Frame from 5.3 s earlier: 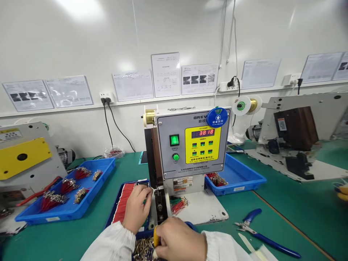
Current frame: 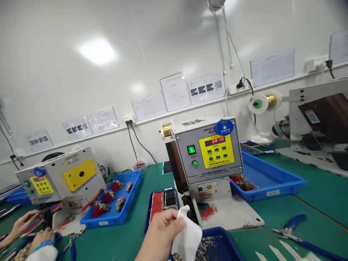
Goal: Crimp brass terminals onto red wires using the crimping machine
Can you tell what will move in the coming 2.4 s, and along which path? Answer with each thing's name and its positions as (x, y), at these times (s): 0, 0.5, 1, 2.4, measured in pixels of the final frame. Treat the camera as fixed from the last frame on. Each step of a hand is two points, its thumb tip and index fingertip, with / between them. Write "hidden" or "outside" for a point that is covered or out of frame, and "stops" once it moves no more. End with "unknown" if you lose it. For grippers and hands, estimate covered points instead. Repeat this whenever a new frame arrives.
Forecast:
white tissue: (187, 236) (187, 231) (196, 242) (203, 234)
left hand: (187, 220)/(186, 227) (187, 214)/(188, 222) (192, 228)/(194, 231) unknown

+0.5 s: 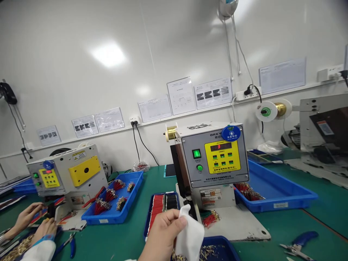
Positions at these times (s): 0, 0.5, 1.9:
white tissue: (190, 233) (199, 245) (206, 238)
left hand: (190, 216)/(190, 225) (195, 230)/(197, 235) unknown

